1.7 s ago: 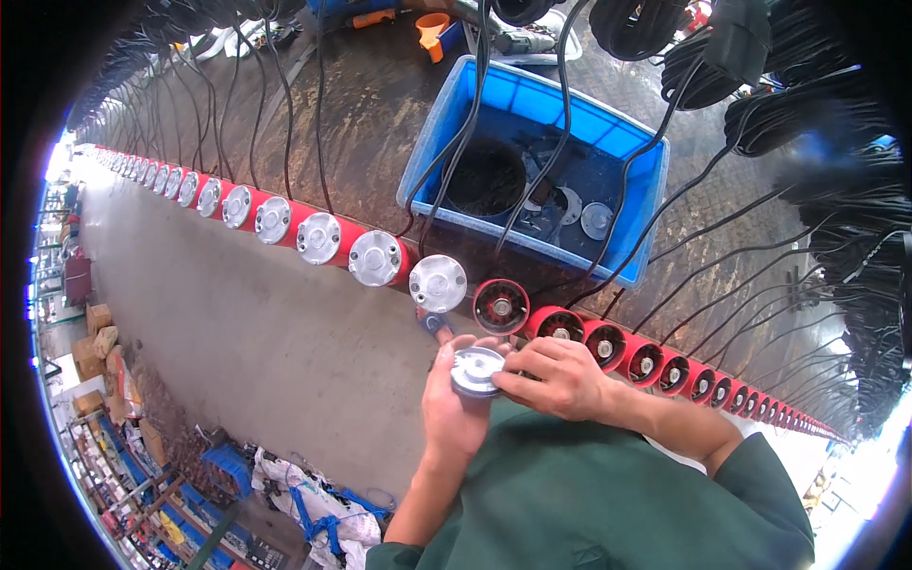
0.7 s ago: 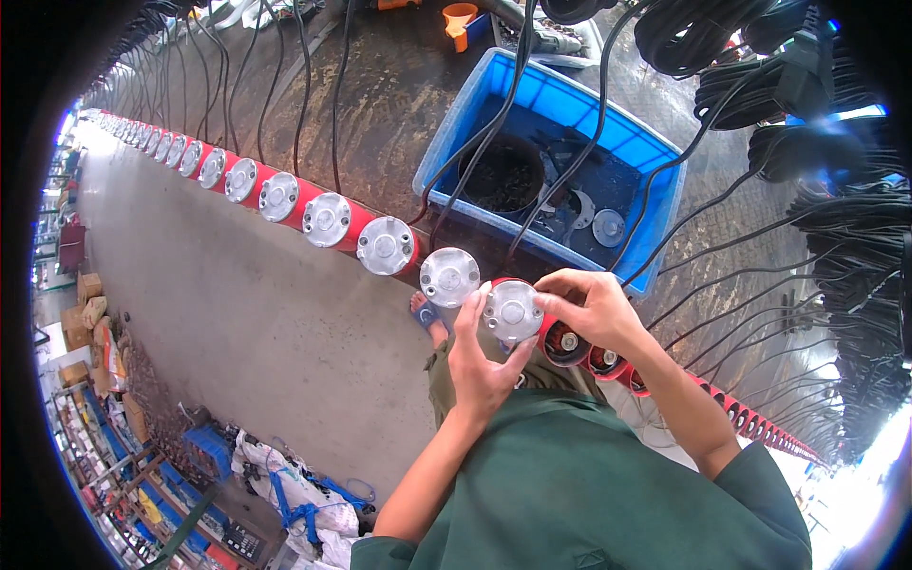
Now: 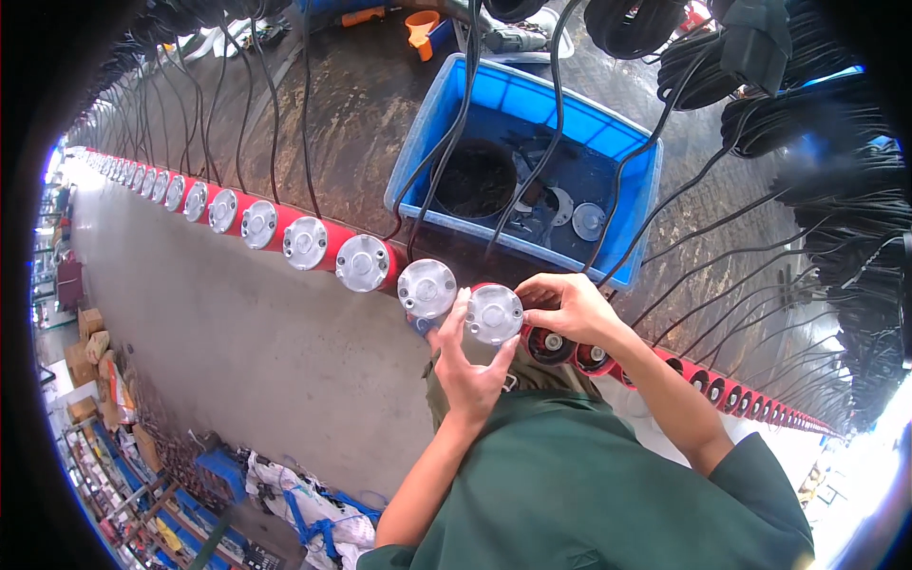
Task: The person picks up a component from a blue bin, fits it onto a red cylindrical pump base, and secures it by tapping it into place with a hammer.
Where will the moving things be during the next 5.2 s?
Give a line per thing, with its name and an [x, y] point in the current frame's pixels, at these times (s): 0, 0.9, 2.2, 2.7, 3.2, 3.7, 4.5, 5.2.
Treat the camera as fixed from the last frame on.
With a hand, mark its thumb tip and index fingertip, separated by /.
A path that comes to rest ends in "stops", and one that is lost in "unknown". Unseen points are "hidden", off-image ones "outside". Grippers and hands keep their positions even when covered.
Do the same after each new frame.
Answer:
round silver end cap: [494, 313] [492, 315] [519, 320] [514, 331] [518, 330] [497, 314] [517, 305] [526, 303]
green-handled pliers: hidden hidden hidden hidden hidden hidden [604, 308] [570, 328]
left hand: [510, 338]/[462, 302] [505, 337]/[485, 309] [528, 329]/[484, 293] [534, 346]/[505, 298] [521, 334]/[494, 295] [521, 337]/[462, 298] [547, 314]/[492, 281] [552, 313]/[500, 279]
right hand: [525, 318]/[518, 297] [524, 317]/[515, 300] [488, 266]/[492, 265] [501, 266]/[503, 268] [495, 278]/[499, 272] [543, 171]/[551, 141] [632, 314]/[601, 278] [591, 368]/[591, 361]

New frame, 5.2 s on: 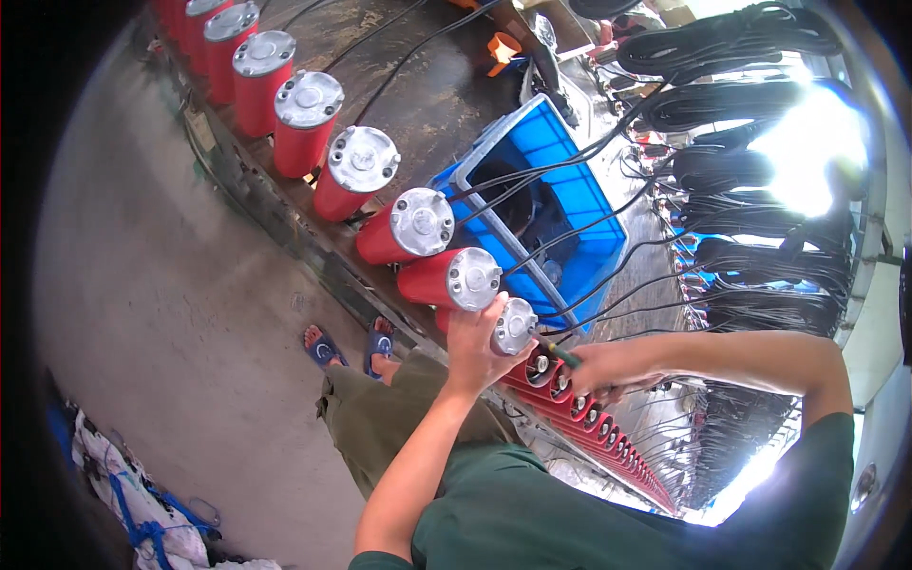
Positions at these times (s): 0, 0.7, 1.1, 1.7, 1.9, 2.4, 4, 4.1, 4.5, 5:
green-handled pliers: [561, 355] [562, 355] [560, 355] [563, 351] [566, 353] [548, 313] [551, 343] [544, 337] [578, 283] [572, 212]
left hand: [527, 342]/[504, 297] [530, 342]/[508, 295] [529, 341]/[507, 295] [528, 340]/[504, 294] [527, 340]/[505, 294] [531, 341]/[505, 293] [499, 345]/[480, 297] [498, 345]/[479, 297] [489, 342]/[468, 298] unknown
right hand: [580, 390]/[573, 385] [590, 395]/[583, 381] [587, 390]/[570, 378] [584, 386]/[579, 368] [582, 390]/[581, 381] [592, 315]/[555, 291] [585, 360]/[563, 325] [589, 355]/[566, 319] [569, 339]/[582, 306] [561, 237]/[579, 232]

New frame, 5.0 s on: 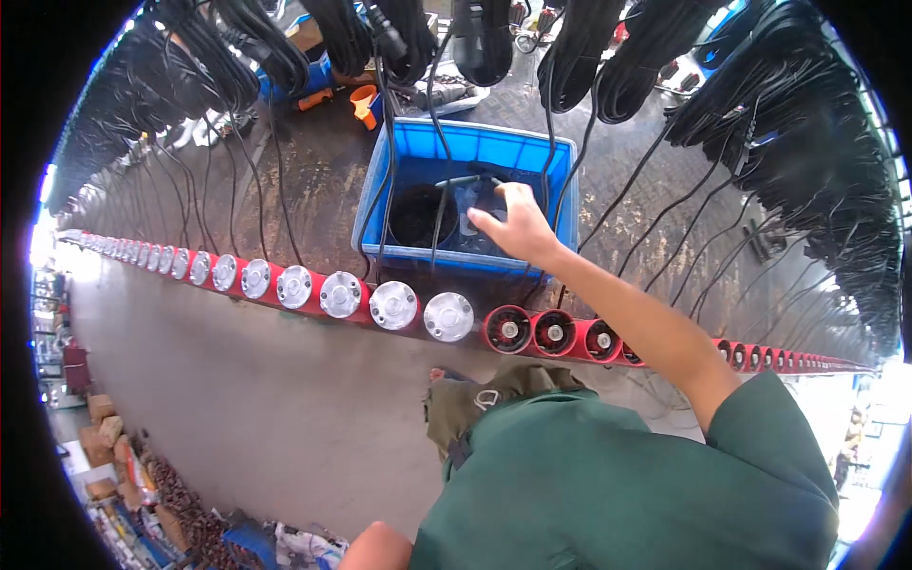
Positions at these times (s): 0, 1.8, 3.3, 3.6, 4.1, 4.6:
round silver end cap: hidden hidden [685, 264] [672, 294] [626, 229] [616, 280]
blue plastic bin: [467, 199] [598, 213] [630, 220] stops
right hand: [472, 211]/[500, 187] [672, 293]/[673, 269] [688, 259]/[685, 258] [686, 278]/[674, 272] [587, 241]/[586, 236] [675, 244]/[675, 242]

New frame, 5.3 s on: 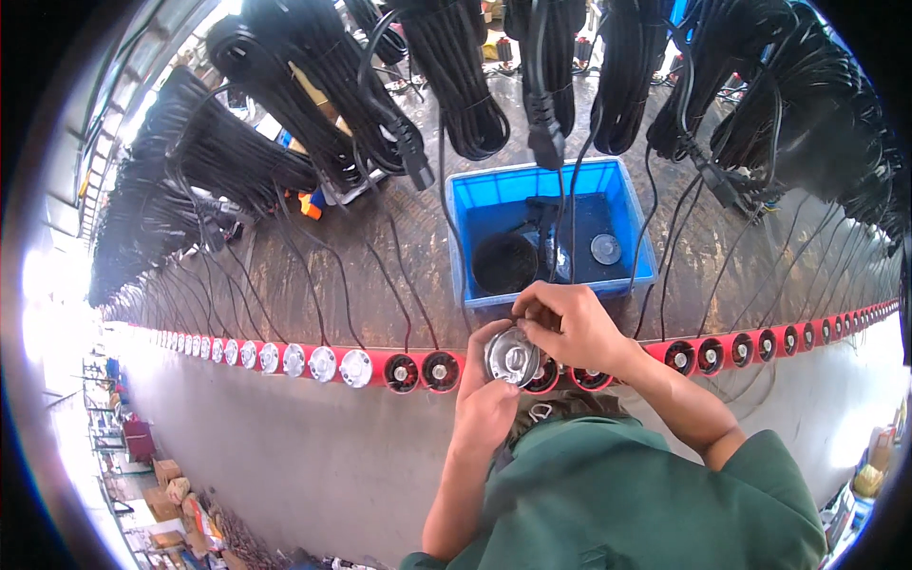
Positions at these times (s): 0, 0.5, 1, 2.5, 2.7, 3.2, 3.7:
round silver end cap: [512, 358] [448, 367] [365, 425] [375, 432] [386, 432] [391, 433] [394, 434]
left hand: [512, 388]/[503, 321] [466, 386]/[421, 340] [355, 437]/[350, 402] [371, 436]/[365, 411] [382, 432]/[377, 412] stops
right hand: [524, 330]/[525, 315] [493, 339]/[502, 328] [536, 270]/[533, 258] [433, 365]/[431, 358] [422, 379]/[406, 366] stops

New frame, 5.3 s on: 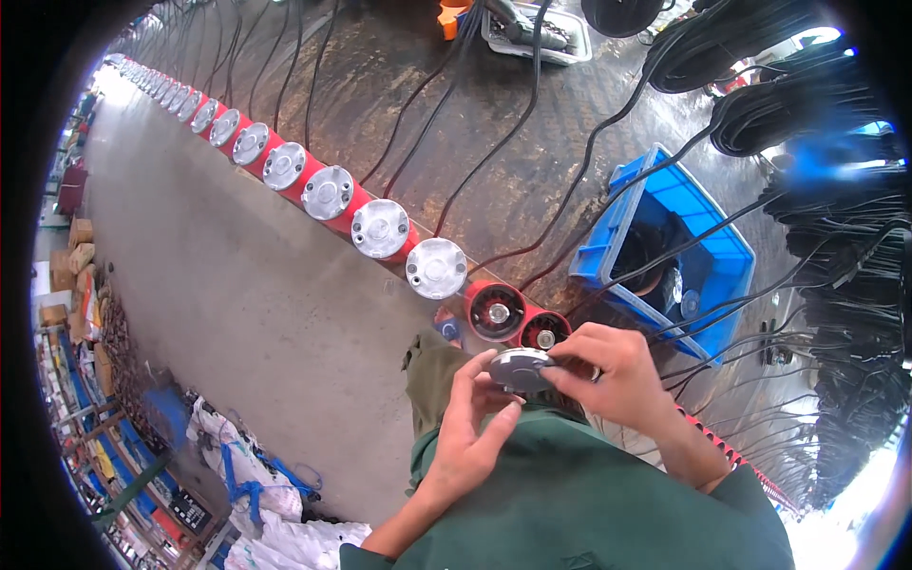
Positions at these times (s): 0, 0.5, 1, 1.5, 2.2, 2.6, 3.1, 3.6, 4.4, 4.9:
round silver end cap: [522, 370] [506, 315] [502, 315] [498, 317] [498, 317] [500, 314] [495, 306] [499, 306] [505, 299] [507, 297]
hammer: hidden hidden hidden hidden hidden hidden hidden [662, 235] [603, 344] [557, 307]
left hand: [514, 408]/[492, 353] [524, 352]/[461, 289] [520, 344]/[464, 287] [513, 342]/[476, 291] [511, 344]/[497, 307] [508, 341]/[499, 310] [507, 334]/[496, 303] [510, 332]/[486, 284] [531, 318]/[493, 270] [537, 318]/[496, 268]
right hand: [548, 376]/[554, 355] [531, 312]/[531, 301] [534, 305]/[531, 295] [532, 320]/[523, 298] [527, 316]/[520, 299] [532, 311]/[522, 298] [535, 305]/[539, 285] [660, 240]/[668, 246] [587, 370]/[592, 366] [552, 336]/[565, 328]

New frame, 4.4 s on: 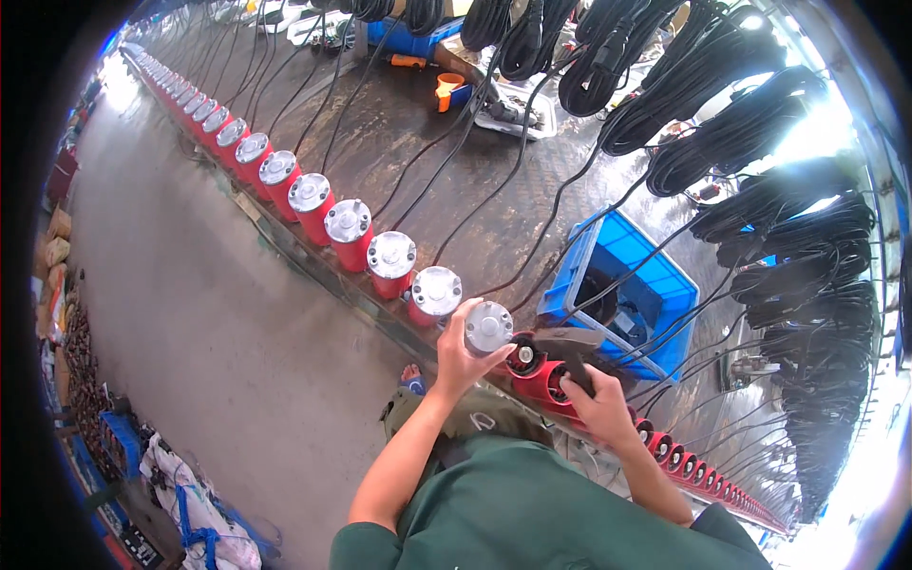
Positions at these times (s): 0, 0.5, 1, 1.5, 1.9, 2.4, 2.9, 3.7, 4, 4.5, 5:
round silver end cap: [487, 326] [489, 324] [491, 323] [495, 324] [498, 322] [505, 319] [503, 314] [468, 322] [447, 310] [460, 316] [479, 320]
hammer: [573, 359] [532, 331] [532, 325] [528, 331] [531, 329] [546, 321] [541, 299] [537, 301] [533, 304] [538, 301] [565, 325]
red cylindrical pump base: [480, 346] [484, 336] [486, 334] [487, 334] [485, 335] [486, 330] [483, 323] [443, 337] [434, 333] [443, 338] [470, 345]
left hand: [510, 344]/[478, 301] [515, 342]/[481, 299] [515, 344]/[479, 298] [517, 350]/[477, 295] [493, 356]/[462, 309] [482, 357]/[460, 311] [483, 349]/[458, 311] [471, 345]/[442, 312] [468, 342]/[434, 312] [467, 343]/[440, 315] [512, 338]/[453, 304]
right hand: [561, 382]/[565, 381] [529, 355]/[539, 350] [531, 350]/[540, 346] [525, 357]/[531, 351] [533, 357]/[543, 353] [540, 348]/[548, 346] [530, 333]/[539, 329] [521, 335]/[537, 332] [521, 339]/[537, 332] [524, 341]/[539, 336] [559, 349]/[563, 343]

